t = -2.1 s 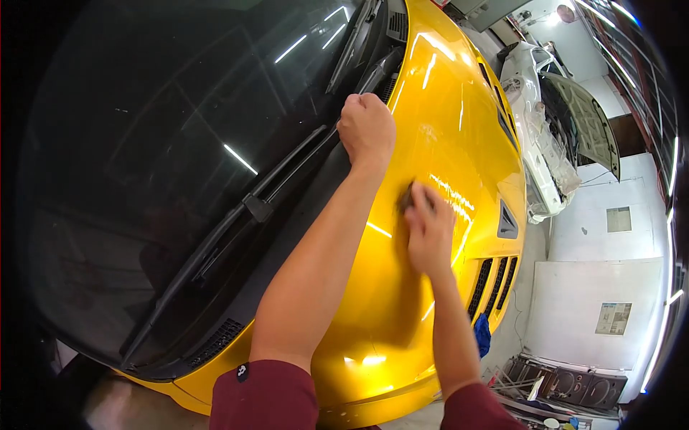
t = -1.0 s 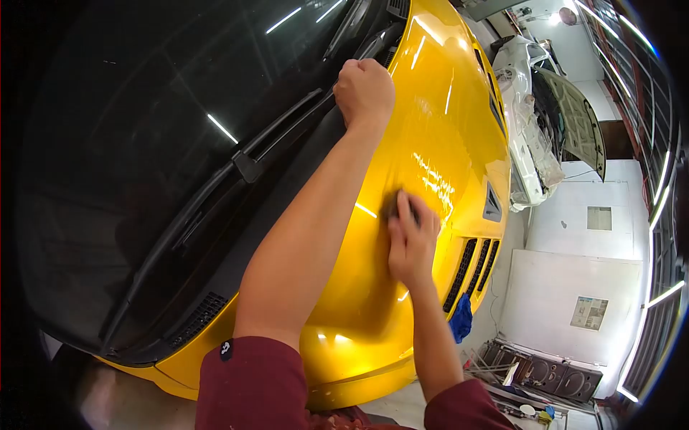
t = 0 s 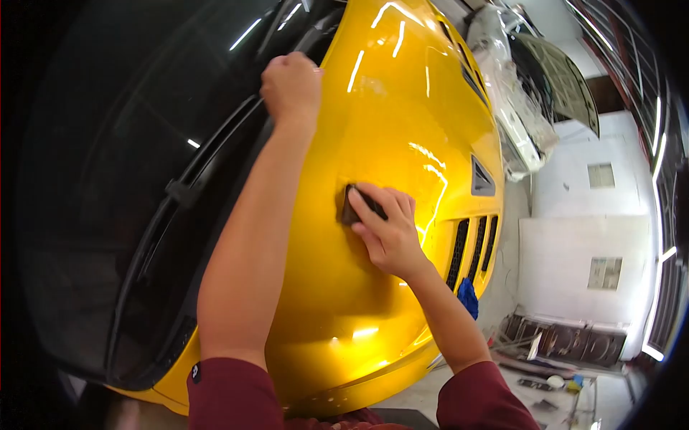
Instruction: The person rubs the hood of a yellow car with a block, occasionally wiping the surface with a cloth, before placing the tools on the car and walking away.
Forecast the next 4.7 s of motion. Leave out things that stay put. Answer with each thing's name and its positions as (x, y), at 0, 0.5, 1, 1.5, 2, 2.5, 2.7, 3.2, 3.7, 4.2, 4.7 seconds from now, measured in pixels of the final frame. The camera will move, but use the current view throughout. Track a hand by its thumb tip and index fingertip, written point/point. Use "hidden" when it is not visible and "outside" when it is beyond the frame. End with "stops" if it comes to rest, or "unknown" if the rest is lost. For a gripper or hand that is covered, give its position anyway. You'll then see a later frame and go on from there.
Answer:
dark sanding block: (360, 205) (390, 223) (389, 140) (364, 122) (351, 179) (372, 182) (379, 95) (387, 129) (383, 98) (373, 78) (357, 140)
right hand: (357, 228)/(351, 197) (383, 237)/(380, 209) (388, 160)/(386, 131) (361, 148)/(360, 116) (354, 202)/(353, 165) (370, 202)/(370, 170) (379, 118)/(379, 90) (388, 144)/(385, 119) (386, 112)/(382, 89) (375, 99)/(370, 75) (361, 157)/(355, 131)

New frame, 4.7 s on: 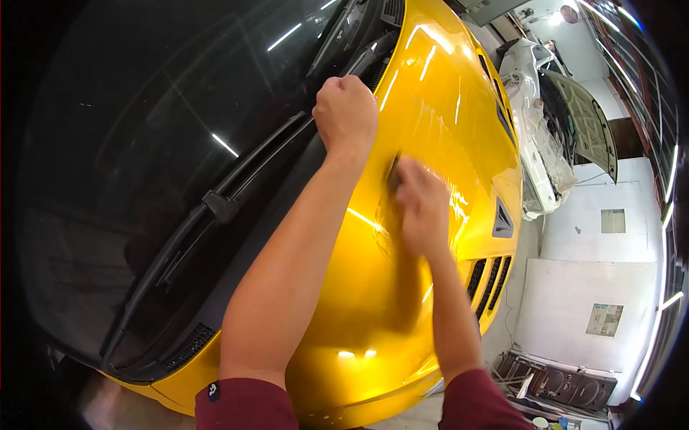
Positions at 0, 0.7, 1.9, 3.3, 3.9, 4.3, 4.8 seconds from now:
dark sanding block: (401, 175) (417, 166) (437, 130) (401, 229) (398, 238) (409, 177) (408, 186)
right hand: (401, 192)/(400, 166) (411, 185)/(416, 155) (429, 142)/(436, 122) (390, 243)/(401, 217) (388, 243)/(400, 214) (397, 197)/(410, 170) (399, 190)/(411, 163)

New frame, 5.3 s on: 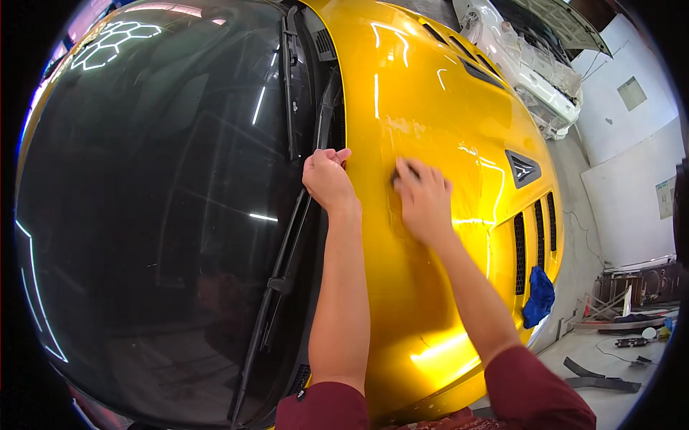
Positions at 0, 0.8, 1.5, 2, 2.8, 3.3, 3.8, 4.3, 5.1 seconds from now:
dark sanding block: (405, 175) (409, 228) (495, 298) (488, 398) (512, 256) (470, 220) (477, 202) (465, 235) (469, 229)
left hand: (322, 151)/(331, 149) (321, 155)/(330, 153) (347, 173)/(356, 171) (477, 399)/(475, 378) (511, 266)/(514, 248) (469, 235)/(475, 225) (470, 219)/(480, 214) (464, 238)/(471, 236) (467, 235)/(473, 234)
right hand: (401, 185)/(400, 163) (406, 243)/(404, 217) (482, 312)/(498, 283) (490, 419)/(501, 386) (536, 281)/(536, 263) (522, 180)/(518, 180) (521, 179)/(516, 181) (514, 177)/(510, 177) (516, 181)/(511, 184)

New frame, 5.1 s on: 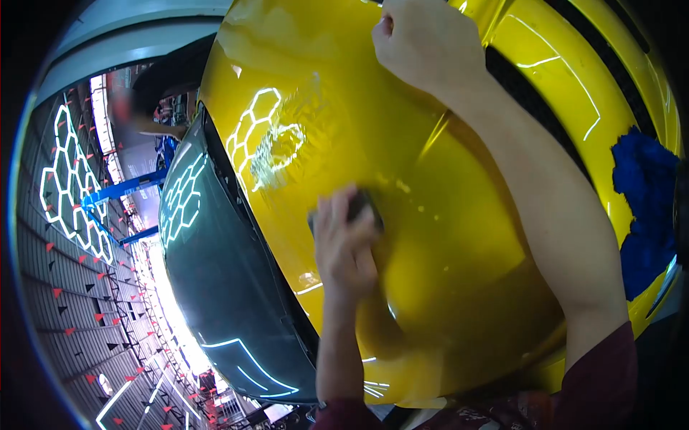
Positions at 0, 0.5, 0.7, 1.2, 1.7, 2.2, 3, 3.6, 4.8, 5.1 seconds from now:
dark sanding block: (347, 215) (324, 123) (339, 207) (319, 127) (314, 115) (335, 227) (309, 173) (286, 146) (306, 109) (333, 184)
left hand: (359, 219)/(365, 211) (333, 143)/(333, 125) (352, 220)/(355, 205) (326, 142)/(326, 119) (324, 150)/(328, 139) (343, 234)/(349, 221) (315, 184)/(313, 168) (293, 158)/(290, 143) (312, 123)/(311, 108) (336, 198)/(344, 189)
right hand: (389, 17)/(403, 23) (383, 23)/(393, 23) (384, 24)/(394, 28) (380, 25)/(392, 25) (379, 20)/(385, 14) (386, 23)/(390, 15) (379, 25)/(386, 20) (380, 29)/(391, 26) (381, 30)/(392, 32) (383, 30)/(395, 31)

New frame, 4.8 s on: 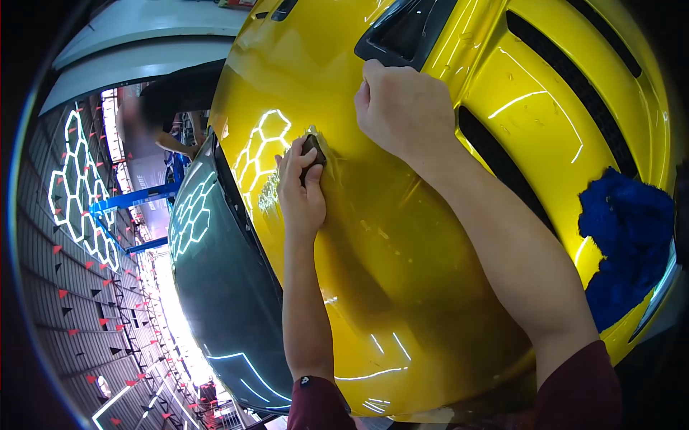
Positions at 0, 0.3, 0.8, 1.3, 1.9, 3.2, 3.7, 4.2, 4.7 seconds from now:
dark sanding block: (308, 155) (331, 220) (327, 204) (327, 206) (332, 266) (323, 201) (307, 159) (307, 190) (324, 232)
left hand: (313, 166)/(312, 154) (333, 231)/(340, 224) (331, 221)/(340, 212) (337, 224)/(340, 218) (340, 267)/(346, 259) (331, 213)/(333, 200) (317, 177)/(322, 163) (323, 205)/(325, 194) (343, 242)/(344, 232)

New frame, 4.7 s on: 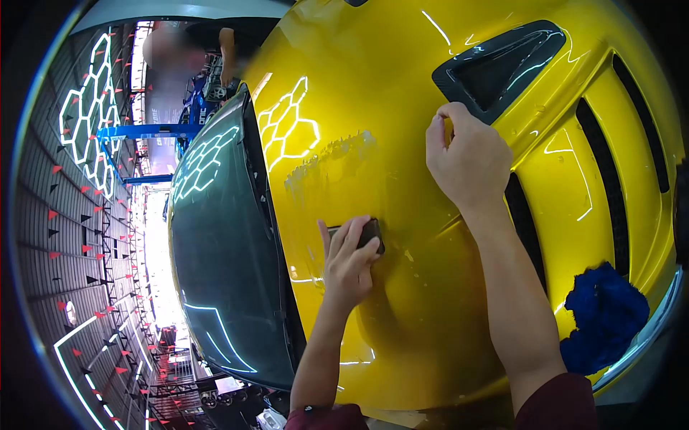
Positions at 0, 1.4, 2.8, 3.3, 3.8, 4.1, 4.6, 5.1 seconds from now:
dark sanding block: (356, 239) (292, 287) (309, 176) (296, 177) (336, 146) (306, 165) (316, 157) (293, 172)
left hand: (371, 252)/(375, 244) (288, 274)/(289, 261) (264, 222)/(264, 221) (267, 221)/(268, 220) stops
right hand: (442, 119)/(448, 120) (294, 311)/(276, 291) (319, 184)/(302, 177) (308, 182)/(293, 177) (350, 155)/(331, 150) (318, 171)/(301, 166) (329, 163)/(311, 160) (304, 178)/(289, 175)

